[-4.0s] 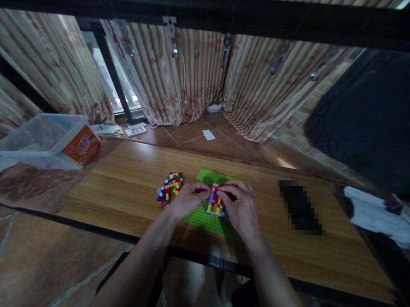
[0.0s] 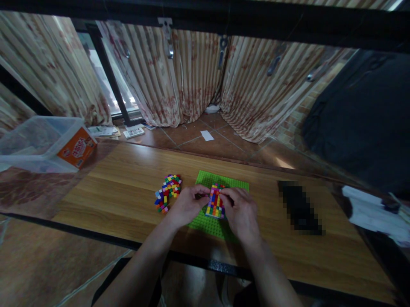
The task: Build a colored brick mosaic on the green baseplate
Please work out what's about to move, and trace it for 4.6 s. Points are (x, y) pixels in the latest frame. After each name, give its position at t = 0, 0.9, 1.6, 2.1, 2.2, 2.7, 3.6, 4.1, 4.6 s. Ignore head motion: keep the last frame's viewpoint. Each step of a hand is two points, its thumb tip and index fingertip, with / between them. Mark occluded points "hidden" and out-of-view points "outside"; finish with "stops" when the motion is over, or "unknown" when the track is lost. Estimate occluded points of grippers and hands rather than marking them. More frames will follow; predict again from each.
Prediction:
left hand: (213, 200)/(215, 197) (210, 201)/(215, 198) (210, 201)/(214, 198) (211, 202)/(213, 199) (211, 203)/(212, 200) (209, 194)/(203, 183) (210, 195)/(208, 182) (212, 192)/(212, 185) (219, 193)/(217, 185)
right hand: (222, 193)/(217, 196) (223, 190)/(225, 185) (220, 189)/(222, 186) (235, 182)/(228, 182) (234, 181)/(226, 181) (231, 187)/(222, 183) (223, 193)/(217, 192) (222, 194)/(220, 194) (222, 194)/(222, 192)

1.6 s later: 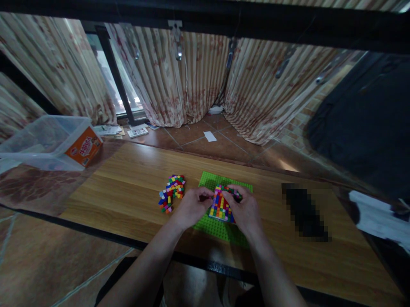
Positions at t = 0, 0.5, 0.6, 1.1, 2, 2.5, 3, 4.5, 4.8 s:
left hand: (214, 202)/(218, 200) (215, 204)/(217, 200) (215, 205)/(216, 201) (213, 195)/(207, 184) (215, 196)/(212, 183) (216, 193)/(216, 186) (223, 194)/(221, 187) (180, 196)/(181, 194) (180, 193)/(181, 194)
right hand: (224, 191)/(226, 188) (239, 184)/(232, 183) (238, 183)/(231, 183) (235, 189)/(227, 184) (228, 195)/(221, 193) stops

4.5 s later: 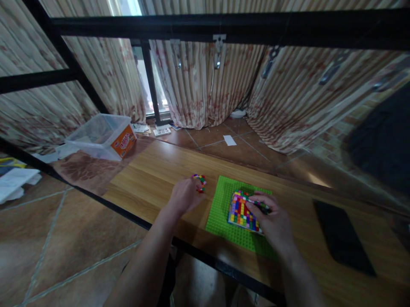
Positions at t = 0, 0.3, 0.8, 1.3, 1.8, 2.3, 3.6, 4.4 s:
small red brick: hidden hidden (213, 190) (239, 199) (245, 200) hidden hidden hidden
left hand: (201, 194)/(201, 192) (201, 192)/(202, 193) (211, 191)/(212, 195) (236, 202)/(240, 203) (240, 199)/(245, 201) (233, 197)/(235, 192) (206, 177)/(203, 169) (208, 195)/(217, 197)
right hand: (248, 202)/(248, 200) (248, 202)/(248, 200) (255, 199)/(251, 198) (241, 202)/(236, 200) (253, 202)/(247, 200) (251, 202)/(250, 202) (253, 199)/(252, 194) (253, 199)/(252, 194)

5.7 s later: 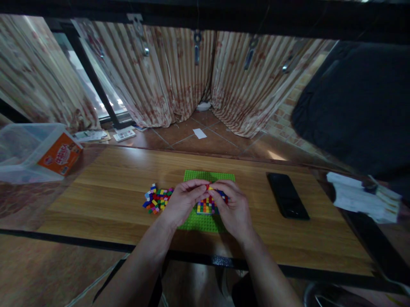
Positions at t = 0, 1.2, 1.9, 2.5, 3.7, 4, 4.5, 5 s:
left hand: (210, 189)/(209, 184) (202, 186)/(201, 184) (201, 186)/(201, 183) (203, 186)/(203, 183) (192, 183)/(193, 178) (195, 187)/(198, 183) (189, 185)/(192, 183) (172, 189)/(177, 188)
right hand: (212, 191)/(208, 190) (219, 191)/(212, 190) (219, 185)/(220, 181) (217, 185)/(217, 182) (222, 191)/(219, 192) (221, 189)/(220, 190) (222, 188)/(221, 186) (218, 187)/(220, 186)

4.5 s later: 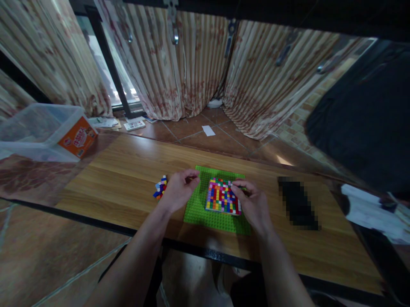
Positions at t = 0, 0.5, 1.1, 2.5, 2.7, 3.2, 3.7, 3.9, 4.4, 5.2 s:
small green brick: hidden hidden hidden (218, 186) (219, 186) (233, 183) (234, 189) hidden hidden hidden
left hand: (200, 180)/(203, 178) (182, 182)/(187, 182) (182, 192)/(189, 194) (214, 189)/(218, 182) (215, 189)/(218, 182) (212, 185)/(215, 181) (205, 182)/(211, 182) (207, 183)/(212, 184) (207, 184)/(213, 185) (215, 185)/(218, 177)
right hand: (232, 186)/(231, 185) (229, 185)/(230, 185) (229, 186)/(230, 185) (219, 190)/(215, 187) (221, 190)/(216, 187) (235, 186)/(230, 184) (237, 191)/(233, 191) (235, 190)/(233, 191) (232, 188)/(235, 182) (226, 187)/(223, 183)

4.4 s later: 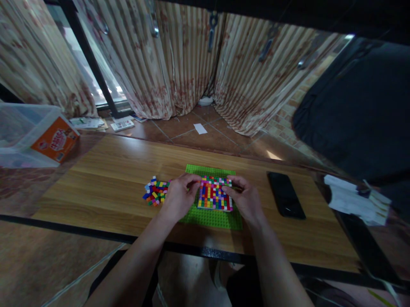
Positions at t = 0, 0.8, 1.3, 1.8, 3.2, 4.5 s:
small orange brick: (202, 182) (207, 181) (214, 182) hidden hidden hidden
small purple brick: hidden hidden hidden hidden (176, 180) (211, 185)
left hand: (198, 183)/(204, 183) (206, 184)/(209, 175) (209, 185)/(213, 177) (196, 180)/(199, 176) (175, 177)/(182, 174) (210, 186)/(212, 182)
right hand: (223, 186)/(226, 179) (217, 185)/(213, 181) (219, 185)/(215, 183) (228, 188)/(226, 188) (225, 186)/(227, 183) (216, 188)/(213, 180)

